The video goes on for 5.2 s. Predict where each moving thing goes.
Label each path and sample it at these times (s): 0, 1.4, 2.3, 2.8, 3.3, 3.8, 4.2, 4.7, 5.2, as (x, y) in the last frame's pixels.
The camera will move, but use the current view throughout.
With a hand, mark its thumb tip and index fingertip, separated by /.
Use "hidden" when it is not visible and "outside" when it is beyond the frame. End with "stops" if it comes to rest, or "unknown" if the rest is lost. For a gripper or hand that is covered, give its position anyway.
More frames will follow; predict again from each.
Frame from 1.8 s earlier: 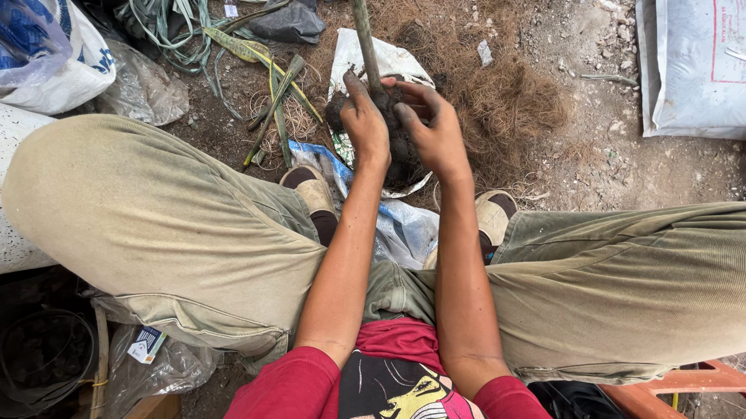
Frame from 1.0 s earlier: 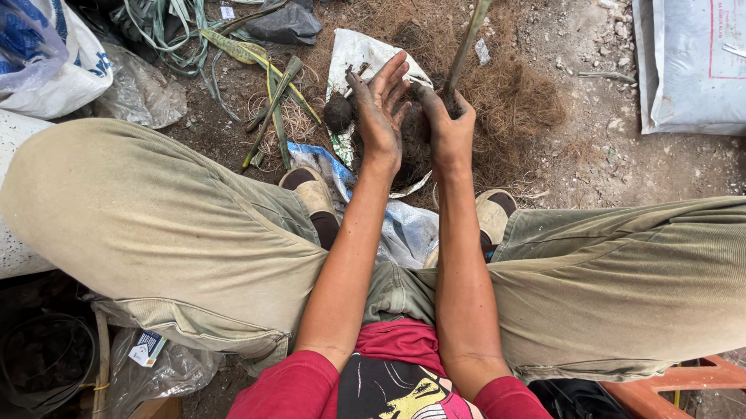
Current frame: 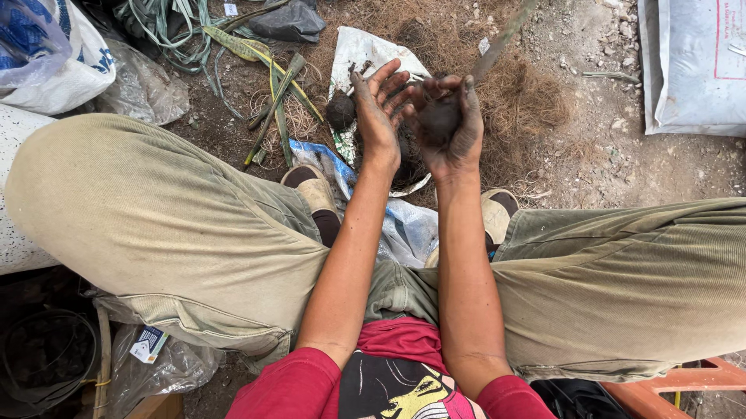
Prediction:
plant cutting with soil ball: (442, 115) (443, 119) (437, 104) (438, 117) (445, 119) (443, 121) (443, 110) (443, 100) (452, 110)
right hand: (472, 84)/(448, 91) (478, 75)/(446, 98) (456, 87)/(442, 82) (444, 73)/(438, 84) (457, 80)/(447, 100) (474, 71)/(455, 103) (464, 73)/(447, 76) (458, 87)/(446, 82) (477, 86)/(449, 90)

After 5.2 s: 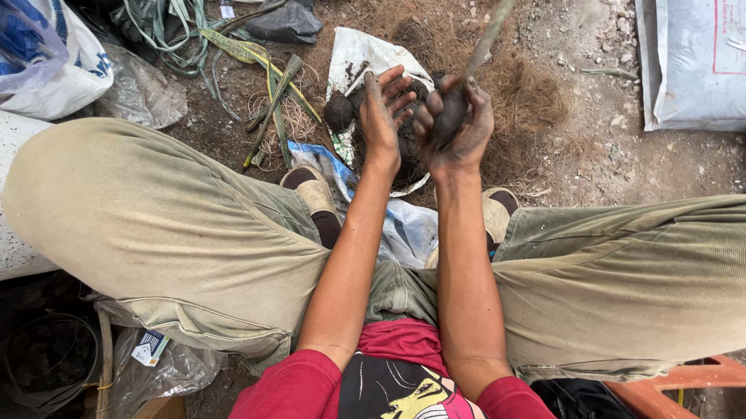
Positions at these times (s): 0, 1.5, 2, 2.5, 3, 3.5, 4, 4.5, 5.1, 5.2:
plant cutting with soil ball: (451, 108) (439, 114) (431, 117) (430, 112) (440, 111) (441, 109) (427, 104) (355, 98) stops
left hand: (365, 76)/(399, 67) (432, 81)/(438, 103) (404, 84)/(437, 67) (418, 76)/(432, 103) (355, 72)/(398, 58) (379, 70)/(405, 65) (399, 70)/(416, 66) (373, 73)/(373, 89) (371, 82)/(370, 83) (372, 83)/(371, 85)
right hand: (476, 84)/(448, 88) (453, 80)/(441, 83) (446, 82)/(439, 73) (442, 84)/(429, 90) (460, 77)/(440, 86) (465, 75)/(444, 71) (453, 76)/(424, 78) (447, 75)/(425, 71) (388, 140)/(424, 92) (383, 137)/(421, 88)

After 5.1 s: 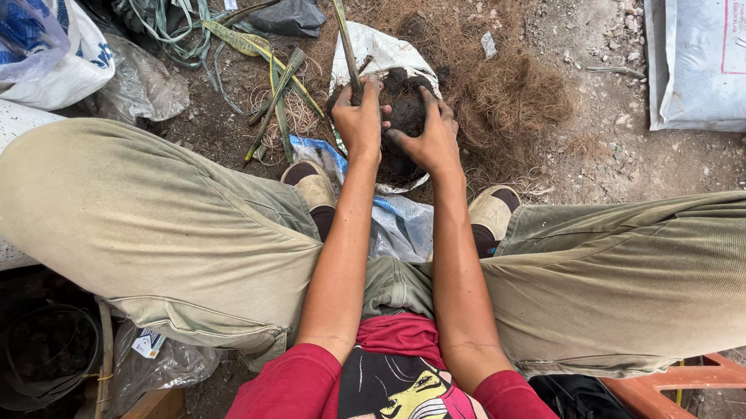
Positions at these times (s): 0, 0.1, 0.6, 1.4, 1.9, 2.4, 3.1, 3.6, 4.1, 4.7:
plant cutting with soil ball: (358, 98) (358, 97) (364, 97) (381, 94) (373, 93) (394, 91) (434, 108) (435, 102) (438, 109) (422, 120)
handful of dark soil: (407, 115) (406, 115) (448, 85) (431, 87) (389, 102) hidden hidden hidden hidden hidden
left hand: (373, 78)/(373, 80) (374, 80)/(373, 82) (380, 79)/(379, 76) (389, 75)/(398, 76) (352, 74)/(363, 57) (371, 67)/(392, 56) (360, 67)/(391, 49) (373, 68)/(394, 55) (433, 85)/(437, 74) (380, 80)/(414, 87)
right hand: (390, 138)/(427, 89) (385, 135)/(424, 85) (456, 82)/(445, 81) (440, 84)/(439, 77) (397, 106)/(390, 80) (391, 109)/(407, 80) (441, 98)/(446, 84) (465, 86)/(443, 79) (457, 79)/(438, 82) (436, 91)/(425, 86)

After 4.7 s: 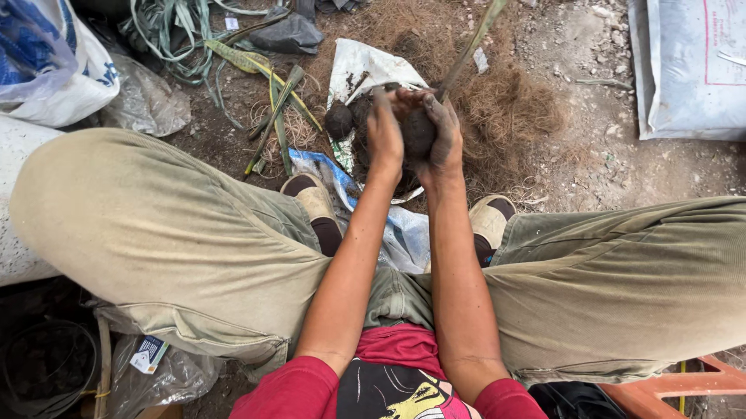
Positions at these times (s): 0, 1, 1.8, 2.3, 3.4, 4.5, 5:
plant cutting with soil ball: (418, 128) (424, 127) (427, 112) (442, 135) (425, 131) (427, 131) (427, 137)
left hand: (377, 90)/(410, 96) (368, 88)/(398, 83) (397, 83)/(413, 75) (435, 111)/(431, 93) (410, 110)/(399, 92) (424, 109)/(431, 108) (383, 106)/(409, 92)
right hand: (432, 100)/(420, 95) (444, 83)/(428, 97) (450, 92)/(431, 87) (460, 114)/(436, 116) (440, 107)/(423, 115) (431, 107)/(417, 115) (449, 107)/(428, 100)

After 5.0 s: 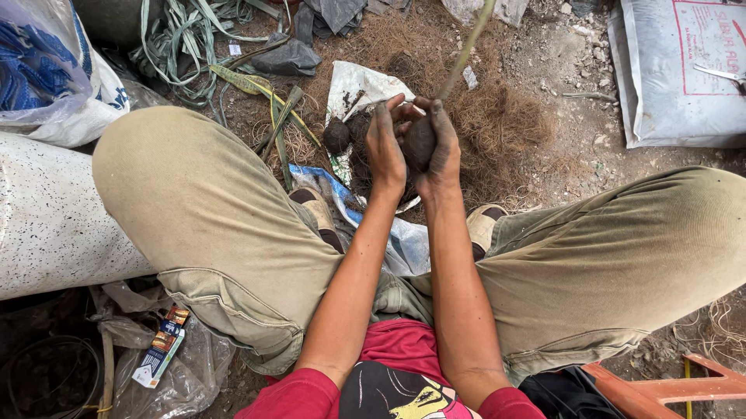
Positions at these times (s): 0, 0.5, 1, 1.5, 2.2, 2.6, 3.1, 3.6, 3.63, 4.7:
left hand: (377, 109)/(401, 97) (391, 111)/(403, 103) (382, 114)/(399, 108) (384, 110)/(402, 105) (431, 123)/(408, 92) (423, 120)/(419, 102) (392, 106)/(408, 86) (367, 113)/(409, 121) (364, 113)/(409, 119) (390, 106)/(412, 115)
right hand: (438, 107)/(419, 102) (429, 107)/(414, 113) (425, 113)/(412, 116) (437, 107)/(421, 104) (449, 109)/(431, 99) (437, 115)/(430, 109) (451, 104)/(435, 112) (430, 106)/(416, 124) (432, 105)/(416, 123) (419, 115)/(404, 120)

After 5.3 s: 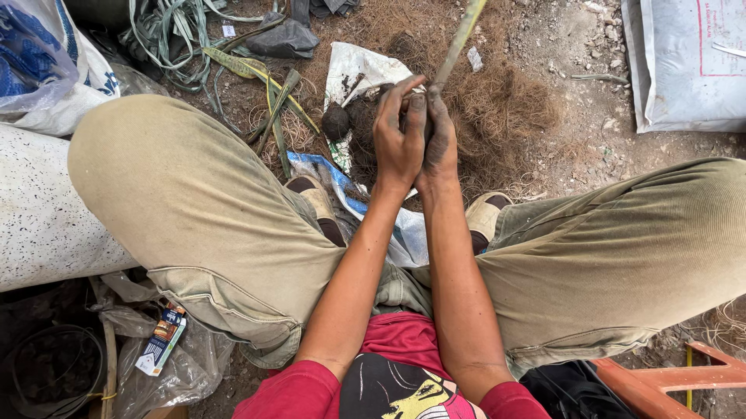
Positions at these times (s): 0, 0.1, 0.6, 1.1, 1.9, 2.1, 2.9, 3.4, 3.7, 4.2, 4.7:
plant cutting with soil ball: (424, 121) (422, 121) (409, 122) (421, 119) (421, 123) (423, 124) (422, 128) (434, 121) (421, 131) (372, 107) (358, 108)
left hand: (414, 98)/(415, 76) (415, 100)/(406, 74) (358, 92)/(390, 82) (416, 99)/(405, 72) (391, 96)/(416, 77) (416, 98)/(416, 82) (363, 92)/(393, 80) (350, 94)/(378, 85) (355, 92)/(379, 86) (384, 86)/(385, 99) (374, 94)/(371, 97)
right hand: (436, 96)/(419, 92) (427, 96)/(410, 101) (424, 103)/(406, 97) (440, 92)/(421, 99) (440, 93)/(426, 91) (432, 97)/(418, 97) (446, 99)/(427, 97) (462, 90)/(441, 70) (429, 96)/(421, 102) (444, 90)/(416, 88) (412, 119)/(425, 99)

